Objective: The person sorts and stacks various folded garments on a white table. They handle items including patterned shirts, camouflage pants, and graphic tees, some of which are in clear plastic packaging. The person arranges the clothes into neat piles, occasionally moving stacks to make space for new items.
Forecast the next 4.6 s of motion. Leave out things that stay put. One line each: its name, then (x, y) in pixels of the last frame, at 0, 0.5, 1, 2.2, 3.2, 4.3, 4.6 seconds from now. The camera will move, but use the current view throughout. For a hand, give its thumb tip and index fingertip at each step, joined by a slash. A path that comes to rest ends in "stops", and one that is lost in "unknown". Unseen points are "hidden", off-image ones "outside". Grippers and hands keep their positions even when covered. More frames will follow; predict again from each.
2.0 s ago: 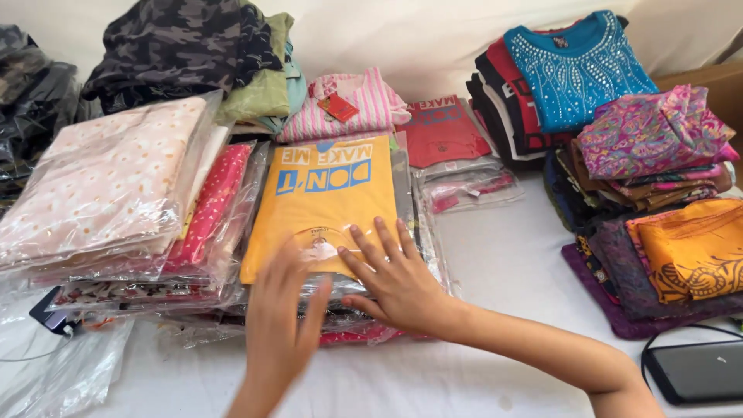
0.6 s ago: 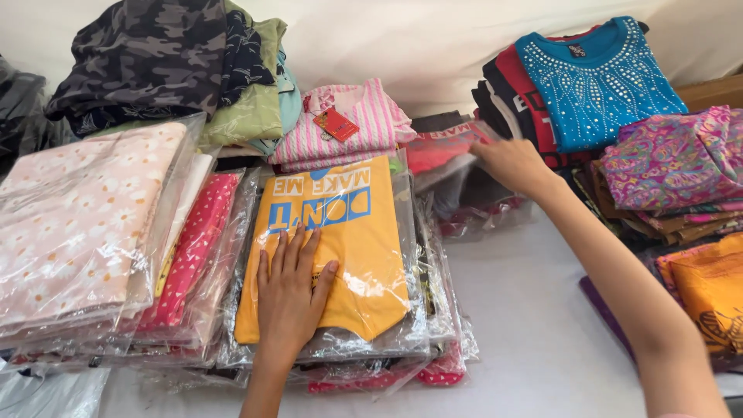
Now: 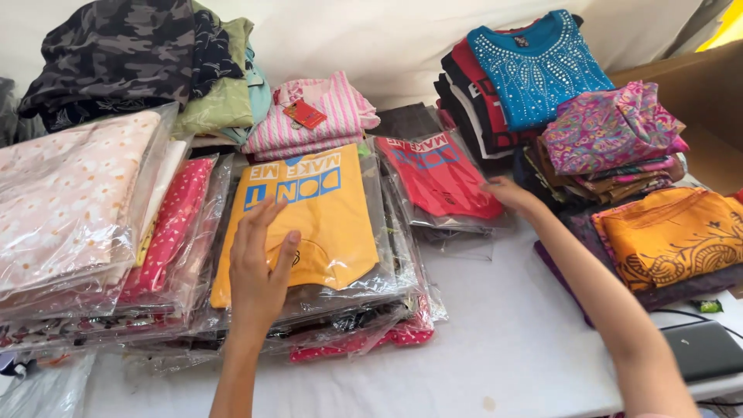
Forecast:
bagged red graphic T-shirt bundle: (439, 178) (458, 142) hidden (351, 187) (308, 216) stops
bagged dark plaid shirt bundle: (406, 121) (406, 121) (406, 121) (406, 121) (406, 121) (406, 121) (419, 146)
left hand: (298, 233)/(281, 202) (336, 271)/(335, 248) (259, 213)/(298, 186) (298, 205)/(283, 179) (315, 242)/(295, 202) (314, 253)/(292, 210) (315, 252)/(293, 210)
right hand: (483, 183)/(491, 178) (478, 124)/(489, 124) unknown

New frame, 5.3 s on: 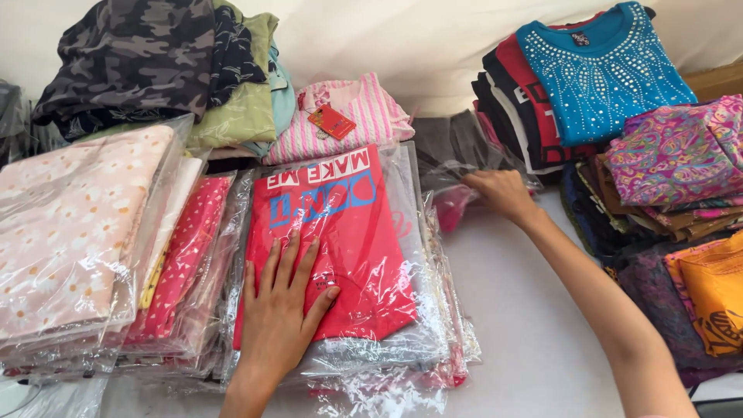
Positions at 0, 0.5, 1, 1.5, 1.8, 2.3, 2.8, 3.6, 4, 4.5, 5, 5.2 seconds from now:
bagged dark plaid shirt bundle: (455, 157) (472, 181) (508, 251) (547, 318) (551, 308) (549, 309) (544, 298) (733, 279) (376, 245) (353, 281) (343, 284) (343, 284)
left hand: (334, 292)/(310, 241) (332, 292)/(308, 242) (330, 288)/(307, 238) (380, 388)/(371, 342) outside/(557, 365) outside (493, 391)/(484, 380) outside/(591, 394) (260, 399)/(183, 319) (334, 290)/(304, 228) (277, 289)/(254, 220) (270, 249)/(260, 200)
right hand: (477, 187)/(464, 180) (507, 228)/(494, 214) (552, 316)/(539, 288) outside/(619, 347) (578, 287)/(600, 251) (557, 258)/(566, 221) (545, 230)/(587, 195) outside (453, 140)/(443, 145) (436, 206)/(433, 165) (450, 144)/(448, 138) (429, 131)/(418, 133)

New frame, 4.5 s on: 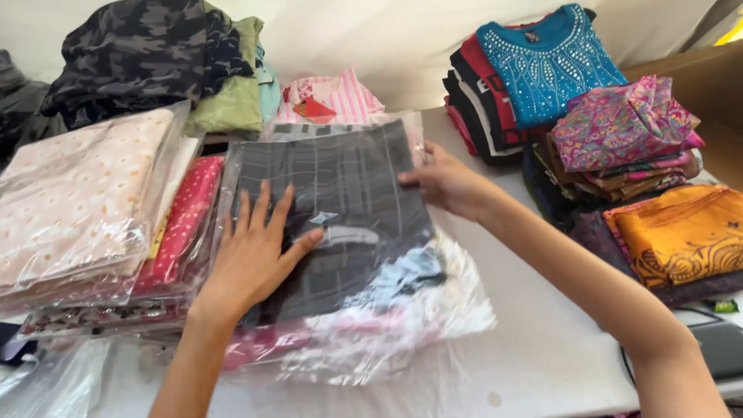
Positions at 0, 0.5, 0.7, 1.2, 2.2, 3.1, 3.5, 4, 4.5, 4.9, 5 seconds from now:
bagged dark plaid shirt bundle: (331, 226) (322, 227) (322, 227) (322, 227) (322, 227) (337, 250) (341, 231) stops
clothes bundle with pink striped top: (330, 100) (330, 100) (330, 100) (340, 114) (397, 110) (386, 106) (373, 83) (375, 73) (407, 54) (523, 9) outside
left hand: (315, 235)/(291, 188) (267, 235)/(248, 182) (262, 196)/(253, 161) (346, 148)/(337, 132) (348, 155)/(339, 123) (389, 184)/(382, 166) (401, 124)/(380, 52) (378, 102)/(364, 58) (438, 91)/(421, 34) (504, 86)/outside (525, 71)/outside
right hand: (402, 170)/(403, 142) (420, 127)/(420, 124) (403, 118)/(395, 121) (371, 115)/(363, 127) (438, 118)/(433, 129) (420, 105)/(416, 114) (401, 70)/(399, 78) (461, 91)/(440, 98) (446, 85)/(411, 74) (549, 31)/(512, 3) (578, 20)/outside

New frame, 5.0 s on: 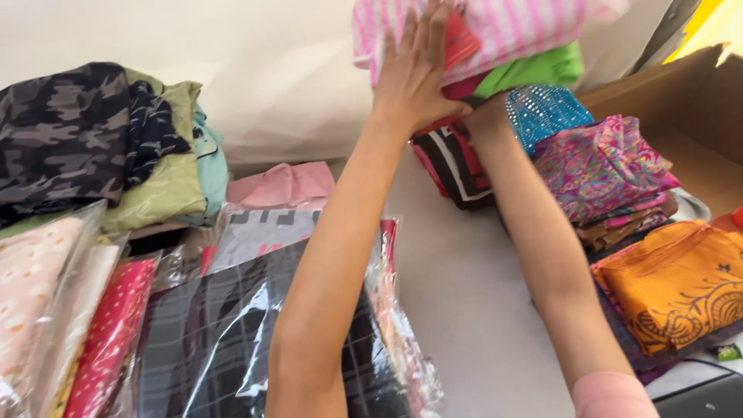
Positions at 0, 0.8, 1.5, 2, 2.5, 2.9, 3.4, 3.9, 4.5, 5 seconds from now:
clothes bundle with pink striped top: (476, 44) (535, 61) (515, 63) (506, 74) (490, 74) stops
clothes bundle with pink collared shirt: (282, 188) (282, 188) (282, 188) (282, 188) (282, 188) (275, 198) (279, 196) (361, 178) (368, 182) (365, 176)
left hand: (465, 115)/(452, 8) (484, 135)/(494, 89) (478, 126)/(485, 95) (389, 174)/(372, 150) (354, 217)/(329, 233) (365, 224)/(338, 237) (364, 224)/(338, 237) (362, 220)/(336, 229) (361, 176)/(343, 152) (358, 211)/(352, 190)
right hand: (513, 57)/(468, 29) (633, 80)/(604, 80) (568, 37)/(598, 54) (476, 91)/(501, 67) (369, 153)/(379, 145) (332, 212)/(317, 198) (333, 222)/(319, 208) (394, 173)/(400, 177) (418, 177)/(416, 187) (408, 218)/(411, 212)

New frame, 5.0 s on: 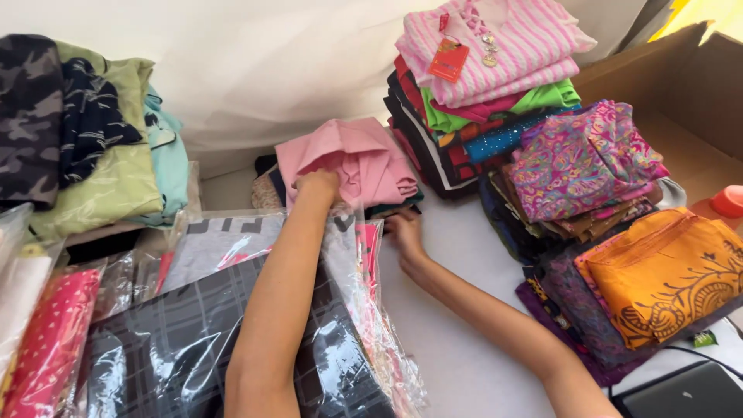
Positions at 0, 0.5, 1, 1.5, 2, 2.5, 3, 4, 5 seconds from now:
clothes bundle with pink collared shirt: (348, 166) (340, 152) (346, 156) (333, 148) (323, 129) (377, 86) (418, 22) (490, 29) (490, 33)
left hand: (341, 203)/(335, 179) (356, 201)/(329, 167) (339, 174)/(338, 172) (350, 191)/(326, 164) (337, 140)/(310, 124) (410, 143)/(390, 86) (442, 43)/outside (477, 61)/(509, 21) (322, 157)/(318, 124)
right hand: (395, 209)/(398, 203) (380, 173)/(373, 172) (392, 198)/(402, 190) (374, 157)/(375, 165) (385, 164)/(369, 162) (436, 105)/(396, 85) (411, 35)/outside (573, 27)/(527, 26) (436, 74)/(450, 31)

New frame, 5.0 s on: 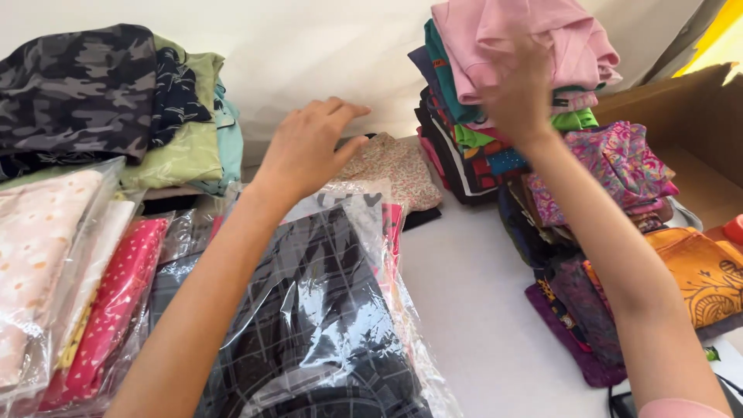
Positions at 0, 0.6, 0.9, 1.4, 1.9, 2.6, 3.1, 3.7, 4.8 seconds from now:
cream floral top with black garment: (383, 174) (378, 165) (354, 152) (366, 129) (375, 68) (499, 19) (495, 27) (502, 37) (505, 65)
left hand: (366, 142)/(366, 114) (380, 148)/(378, 127) (361, 158)/(346, 117) (347, 126)/(347, 116) (356, 100)/(360, 87) (517, 43)/(519, 37) (530, 72)/(535, 59) (443, 34)/(400, 26) (355, 175)/(337, 150)
right hand: (470, 84)/(487, 48) (391, 214)/(385, 199) (374, 160)/(365, 148) (387, 122)/(394, 126) (395, 78)/(357, 75) (527, 59)/(527, 30) unknown

